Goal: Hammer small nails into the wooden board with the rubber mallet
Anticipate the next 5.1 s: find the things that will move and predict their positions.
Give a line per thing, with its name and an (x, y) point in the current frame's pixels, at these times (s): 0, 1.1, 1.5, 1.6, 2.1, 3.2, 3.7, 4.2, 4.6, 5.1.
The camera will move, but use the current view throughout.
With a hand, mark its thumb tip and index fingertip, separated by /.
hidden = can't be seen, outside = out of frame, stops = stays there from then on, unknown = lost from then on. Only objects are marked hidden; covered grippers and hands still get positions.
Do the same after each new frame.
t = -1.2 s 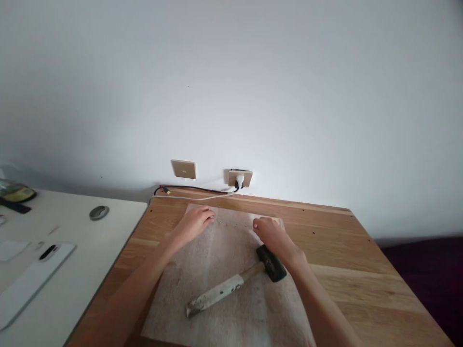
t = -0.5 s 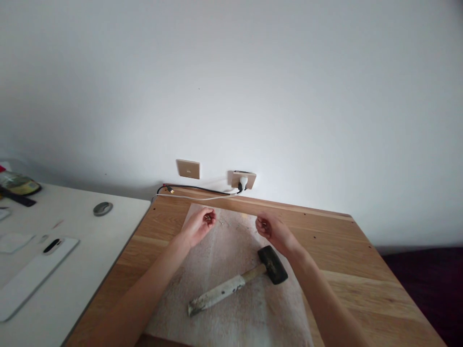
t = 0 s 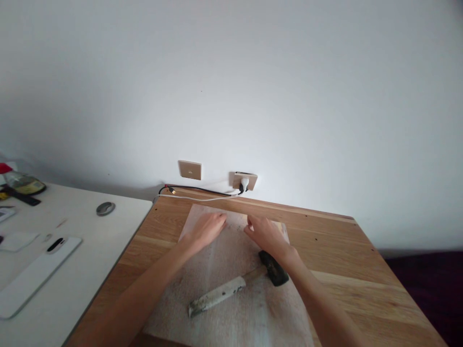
pale wooden board: (232, 269) (232, 269) (232, 269) (232, 269) (232, 269) (232, 269) (232, 269) (232, 269) (238, 270) (184, 270)
bunch of small nails: hidden (228, 223) (218, 235) (221, 232) hidden (230, 249) stops
left hand: (226, 224)/(225, 228) (231, 213)/(231, 219) (223, 218)/(228, 221) (219, 217)/(226, 218) (233, 243)/(231, 228) (167, 275)/(173, 264) (173, 281)/(176, 266) (178, 285)/(185, 266) (176, 284)/(178, 266) (110, 270)/(108, 267)
right hand: (249, 227)/(250, 229) (243, 219)/(242, 227) (221, 234)/(210, 230) (228, 227)/(223, 213) (244, 236)/(232, 221) (239, 269)/(233, 251) (283, 313)/(277, 314) (291, 302)/(289, 299) (292, 303)/(294, 293) (237, 303)/(238, 295)

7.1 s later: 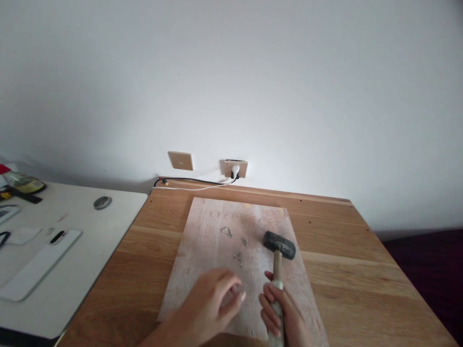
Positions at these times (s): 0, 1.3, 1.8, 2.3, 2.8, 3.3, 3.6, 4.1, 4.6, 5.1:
rubber mallet: (277, 284) (301, 271) (301, 272) (300, 271) (304, 263) (297, 258) (295, 258) (299, 269) stops
left hand: (238, 293)/(240, 295) (270, 219)/(276, 221) (268, 220)/(273, 222) (268, 220)/(273, 223) (268, 221)/(275, 217) (270, 221)/(278, 214) (270, 221)/(278, 214) (244, 243)/(250, 246) (244, 240)/(250, 244) (259, 218)/(261, 219)
right hand: (268, 280)/(262, 274) (296, 269)/(287, 270) (297, 270)/(287, 269) (296, 269)/(288, 270) (295, 253)/(288, 251) (288, 250)/(284, 246) (286, 249)/(282, 246) (290, 262)/(285, 261) stops

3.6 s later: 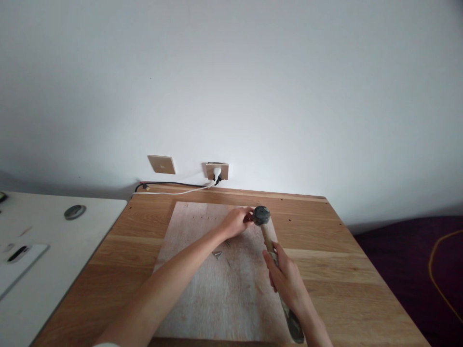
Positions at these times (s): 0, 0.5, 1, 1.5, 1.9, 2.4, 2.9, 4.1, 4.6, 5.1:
rubber mallet: (274, 257) (279, 267) (276, 267) (277, 268) (277, 268) (276, 266) (264, 254) (271, 263) (262, 261) (253, 255)
left hand: (252, 222)/(260, 215) (227, 246)/(232, 248) (226, 243)/(232, 247) (241, 220)/(244, 221) (241, 220)/(244, 222) (242, 222)/(245, 223) (241, 222)/(248, 215) (234, 217)/(238, 217) (233, 221)/(236, 219) (230, 221)/(238, 210)
right hand: (264, 249)/(263, 246) (269, 261)/(266, 261) (267, 262)/(265, 262) (268, 263)/(265, 261) (268, 262)/(265, 262) (266, 261)/(264, 265) (254, 248)/(253, 243) (262, 258)/(260, 254) (252, 255)/(252, 250) (242, 248)/(242, 244)

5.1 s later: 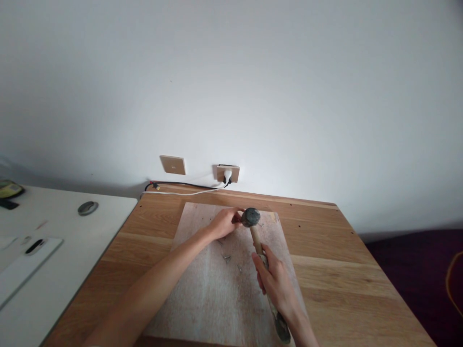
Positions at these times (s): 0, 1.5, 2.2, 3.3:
rubber mallet: (263, 260) (263, 265) (254, 255) (256, 261)
left hand: (238, 224)/(247, 213) (232, 223)/(236, 223) (229, 224)/(236, 213) (223, 220)/(227, 221)

